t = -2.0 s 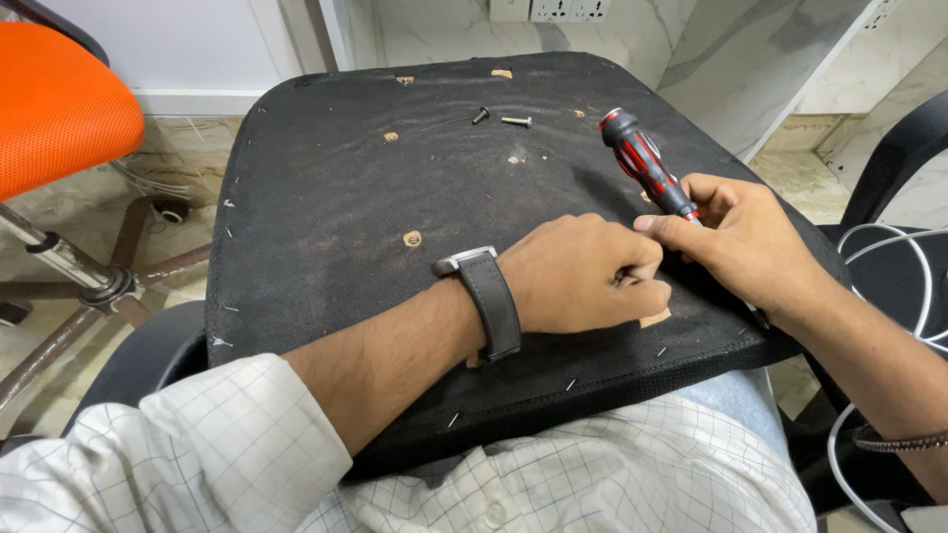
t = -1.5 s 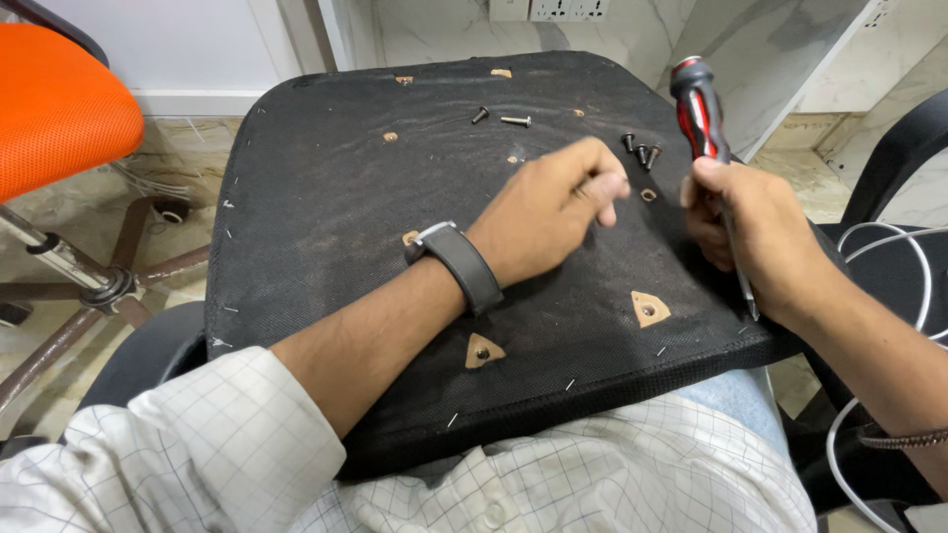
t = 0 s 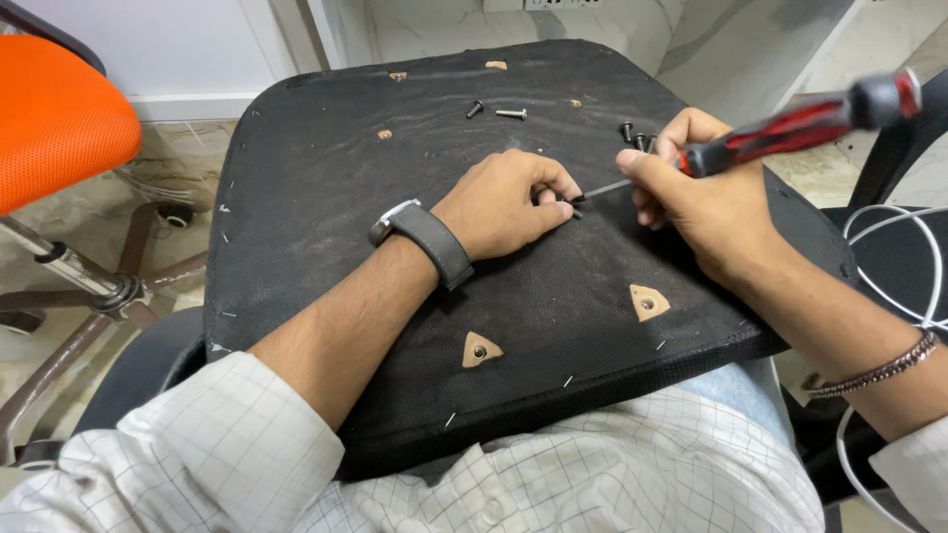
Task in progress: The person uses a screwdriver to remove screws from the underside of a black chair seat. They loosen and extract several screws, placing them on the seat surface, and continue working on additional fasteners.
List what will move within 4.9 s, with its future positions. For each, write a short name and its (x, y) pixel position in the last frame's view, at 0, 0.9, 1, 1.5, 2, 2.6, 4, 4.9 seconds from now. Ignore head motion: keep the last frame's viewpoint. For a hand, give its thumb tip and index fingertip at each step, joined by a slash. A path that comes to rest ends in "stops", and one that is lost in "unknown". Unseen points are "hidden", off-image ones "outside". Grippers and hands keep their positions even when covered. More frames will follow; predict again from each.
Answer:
red and black screwdriver: (748, 145) (743, 148) (743, 149) (753, 143) (738, 152) (740, 153) (741, 150) (731, 157)
right hand: (624, 153)/(660, 163) (631, 163)/(654, 175) (631, 164)/(653, 177) (644, 155)/(658, 168) (633, 175)/(649, 184) (634, 168)/(650, 179) (631, 167)/(648, 176) (622, 172)/(632, 178)

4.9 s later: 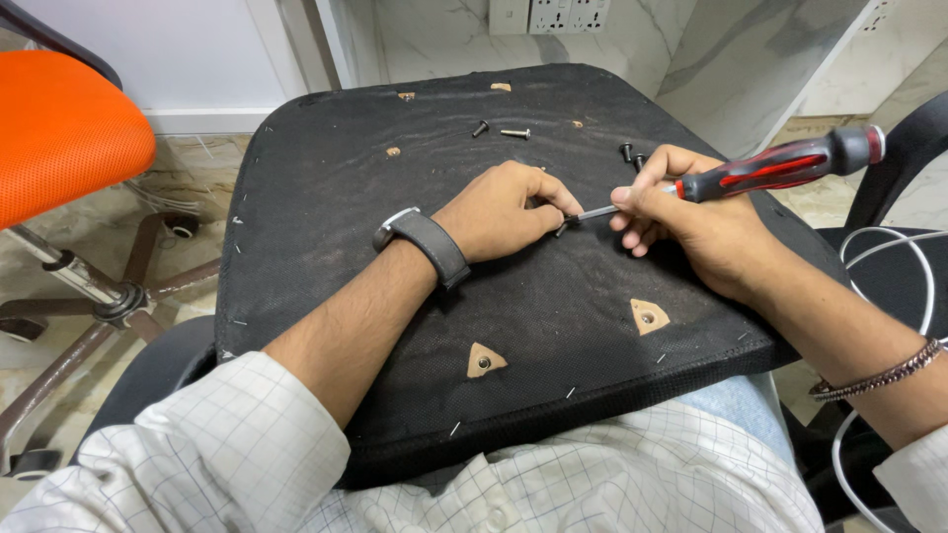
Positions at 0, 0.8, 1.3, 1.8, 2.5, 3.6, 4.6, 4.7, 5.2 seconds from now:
left hand: (558, 219)/(575, 215) (567, 212)/(561, 213) (562, 218)/(563, 216) stops

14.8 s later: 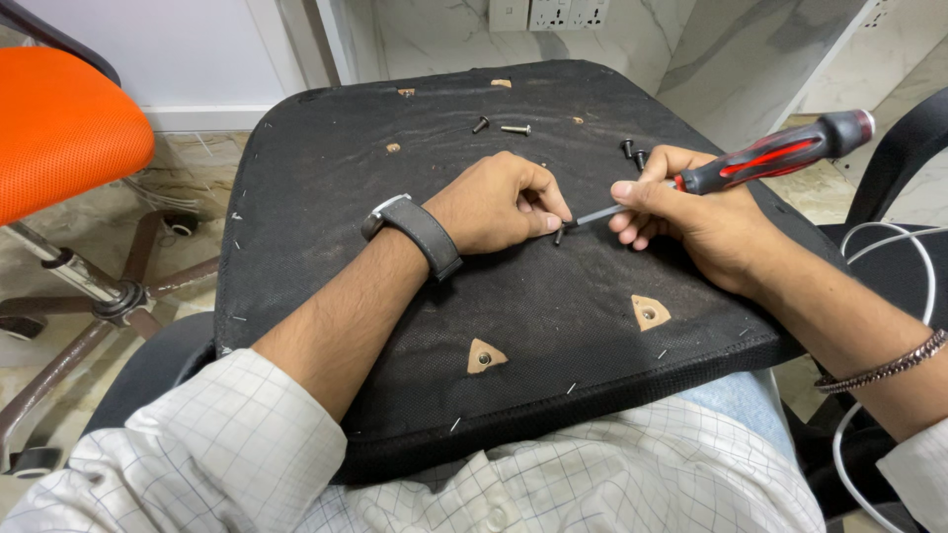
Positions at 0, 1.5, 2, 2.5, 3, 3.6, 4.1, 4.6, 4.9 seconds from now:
red and black screwdriver: (724, 173) (717, 180) (724, 174) (720, 172) (720, 175) (715, 184) (717, 183) (735, 170) (795, 162)
left hand: (558, 225)/(560, 222) (556, 232)/(560, 228) (557, 226)/(559, 222) (561, 227)/(561, 223) (566, 219)/(554, 220) (560, 226)/(551, 223) (551, 237)/(560, 229) (560, 240)/(554, 229) (562, 237)/(542, 229)
right hand: (624, 188)/(641, 197) (621, 199)/(633, 206) (623, 191)/(636, 196) (622, 191)/(635, 197) (621, 193)/(633, 197) (616, 206)/(627, 210) (617, 204)/(630, 207) (633, 177)/(649, 185) (704, 134)/(733, 142)

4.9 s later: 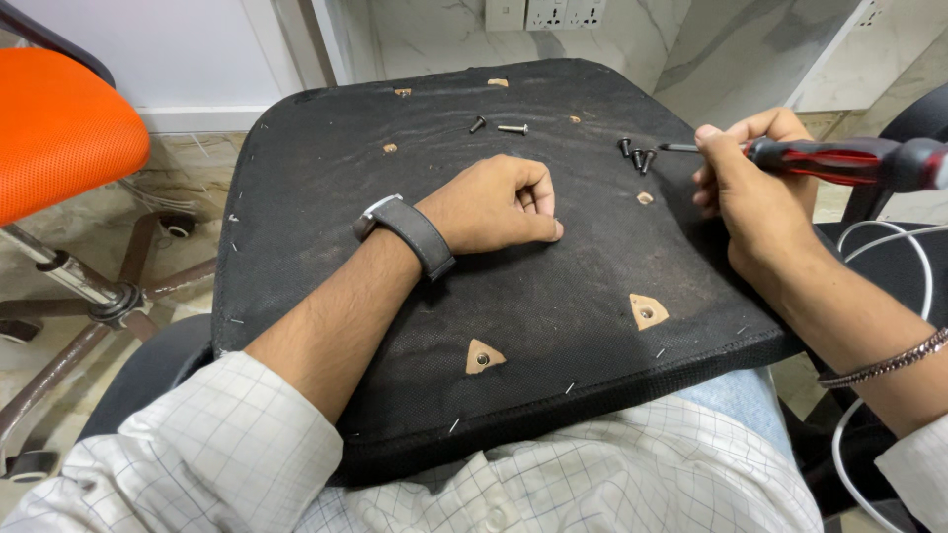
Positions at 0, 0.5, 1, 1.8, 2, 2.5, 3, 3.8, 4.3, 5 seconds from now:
red and black screwdriver: (792, 158) (772, 165) (794, 161) (782, 147) (791, 137) (763, 162) (730, 173) (725, 175) stops
long dark screw: (647, 160) (647, 160) (647, 160) (608, 175) (596, 194) (581, 208) (564, 224) (563, 240) stops
black screw: (637, 158) (637, 158) (637, 158) (605, 168) (598, 170) (572, 156) stops
left hand: (559, 234)/(539, 227) (539, 214)/(535, 205) (537, 213)/(541, 204) (526, 188)/(525, 186) (544, 198)/(542, 183) (594, 227)/(584, 219) (563, 228)/(569, 204) (563, 228)/(561, 226) stops
right hand: (702, 131)/(730, 138) (683, 157)/(692, 142) (703, 149)/(703, 156) (697, 145)/(686, 153) (725, 130)/(708, 160) (676, 162)/(667, 168) (647, 180)/(657, 190) (656, 183)/(653, 190) (647, 179)/(652, 184) (645, 187)/(654, 195)

